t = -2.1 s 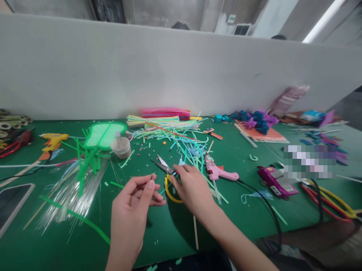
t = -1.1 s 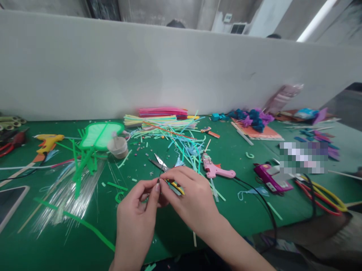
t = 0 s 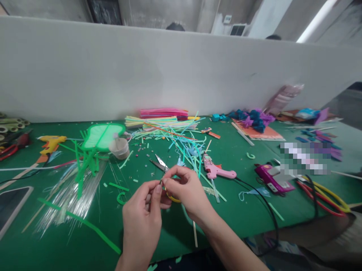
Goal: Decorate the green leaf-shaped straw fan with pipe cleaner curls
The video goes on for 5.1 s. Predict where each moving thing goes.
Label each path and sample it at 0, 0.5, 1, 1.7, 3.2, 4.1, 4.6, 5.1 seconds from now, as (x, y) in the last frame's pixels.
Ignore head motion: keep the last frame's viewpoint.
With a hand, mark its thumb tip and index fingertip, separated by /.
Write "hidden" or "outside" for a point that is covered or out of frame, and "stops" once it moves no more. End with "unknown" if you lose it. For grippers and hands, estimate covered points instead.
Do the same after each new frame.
dark green floral wire stem: (161, 183) (159, 182) (163, 183) (154, 181) (164, 189) (166, 187) (161, 185) (167, 189)
left hand: (163, 185)/(164, 186) (161, 185)/(161, 186) (166, 186)/(167, 188) (158, 187)/(159, 189) (166, 192)/(169, 195) (168, 192)/(172, 195) (164, 188)/(166, 193) (169, 192)/(170, 202)
right hand: (163, 183)/(165, 182) (159, 185)/(158, 180) (165, 182)/(162, 186) (177, 181)/(174, 186) (169, 187)/(167, 191) (171, 188)/(168, 193) (182, 178)/(183, 191) (170, 187)/(166, 192)

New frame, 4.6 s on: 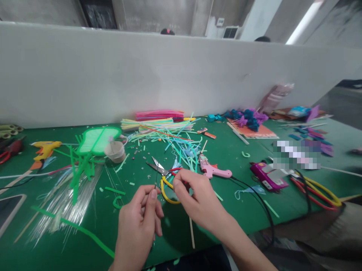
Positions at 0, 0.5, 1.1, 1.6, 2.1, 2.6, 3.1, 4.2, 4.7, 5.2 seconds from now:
dark green floral wire stem: (156, 187) (161, 191) stops
left hand: (158, 190)/(160, 195) (163, 194)/(164, 204) (164, 194)/(167, 210) (164, 195)/(166, 207) (165, 192)/(167, 210) (165, 192)/(168, 211) (166, 193)/(168, 212) stops
right hand: (176, 180)/(177, 193) (164, 188)/(160, 193) (166, 189)/(163, 193) stops

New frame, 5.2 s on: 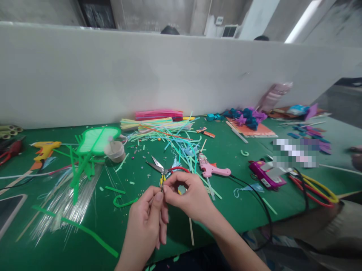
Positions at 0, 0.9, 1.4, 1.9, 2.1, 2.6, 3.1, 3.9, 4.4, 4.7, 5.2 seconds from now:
dark green floral wire stem: (162, 190) (164, 192) (158, 193) (158, 195) (158, 194) (158, 194) (159, 195) (129, 239) (122, 239) (122, 237) (112, 240)
left hand: (166, 191)/(167, 212) (166, 192)/(166, 215) (156, 192)/(161, 205) (161, 194)/(161, 216) (162, 195)/(164, 209) (163, 192)/(164, 206) (163, 194)/(164, 207) (164, 199)/(164, 218) (165, 201)/(162, 219) (164, 199)/(162, 217) (164, 199)/(160, 215)
right hand: (165, 190)/(164, 191) (166, 191)/(165, 193) (173, 182)/(165, 172) (162, 195)/(158, 197) (163, 192)/(159, 196) (163, 192)/(160, 194) (170, 177)/(159, 175) (166, 200)/(168, 202) (168, 200)/(165, 211) (167, 197)/(165, 209) (168, 197)/(169, 206)

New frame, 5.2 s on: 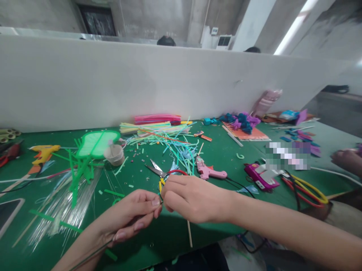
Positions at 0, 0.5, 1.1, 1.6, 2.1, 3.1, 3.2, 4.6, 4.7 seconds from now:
dark green floral wire stem: (115, 239) (163, 192) (157, 174) (150, 164) (141, 149) (141, 148) (140, 147) (150, 149) (150, 150)
left hand: (163, 200)/(159, 215) (166, 193)/(162, 205) (157, 164)/(159, 162) (156, 165)/(159, 170) (157, 167)/(161, 170) (156, 167)/(161, 171) (155, 166)/(161, 171) (158, 167)/(160, 169) (158, 168)/(160, 169)
right hand: (167, 198)/(168, 206) (167, 197)/(168, 195) (161, 177)/(161, 185) (159, 181)/(162, 186) (160, 182)/(164, 187) (158, 184)/(160, 192) (158, 184)/(156, 192) (154, 185)/(154, 196) (155, 187)/(155, 196)

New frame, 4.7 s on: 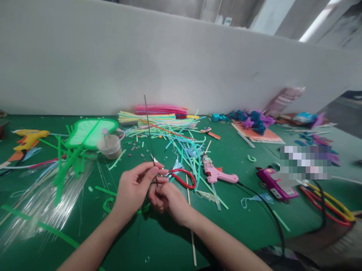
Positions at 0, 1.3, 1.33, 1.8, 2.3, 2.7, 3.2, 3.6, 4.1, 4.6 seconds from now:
dark green floral wire stem: (151, 143) (150, 141) (150, 141) (148, 142) (135, 142) (135, 138) (129, 142) (134, 148) (133, 143) (135, 144)
left hand: (160, 167)/(163, 168) (159, 168)/(162, 167) (159, 168)/(161, 166) (159, 167)/(162, 169) (148, 160)/(152, 163) (147, 161)/(149, 164) (141, 160)/(145, 163) (142, 161)/(143, 166) (149, 162)/(146, 168) (144, 160)/(144, 167)
right hand: (155, 190)/(154, 202) (157, 194)/(152, 204) (157, 194)/(151, 204) (157, 192)/(157, 201) (147, 187)/(146, 194) (146, 178)/(140, 197) (149, 187)/(133, 201) (140, 195)/(136, 218) (148, 183)/(141, 198) (141, 197)/(133, 196)

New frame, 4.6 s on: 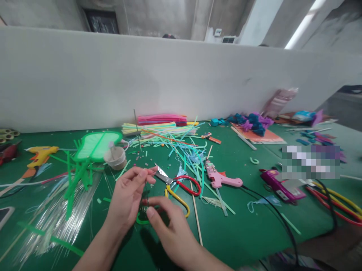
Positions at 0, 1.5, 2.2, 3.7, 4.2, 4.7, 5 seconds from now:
dark green floral wire stem: (141, 156) (185, 153) (188, 152) (195, 147) (195, 149) (202, 144) (193, 148)
left hand: (150, 170)/(150, 177) (177, 190)/(178, 210) (171, 191)/(177, 198) (175, 192)/(177, 196) (164, 193)/(167, 204) (170, 187)/(177, 183) (173, 191)/(173, 215)
right hand: (148, 207)/(141, 206) (182, 147)/(179, 168) (187, 140)/(184, 161) (193, 138)/(188, 162) (193, 146)/(188, 168) (199, 135)/(193, 160) (189, 143)/(185, 166)

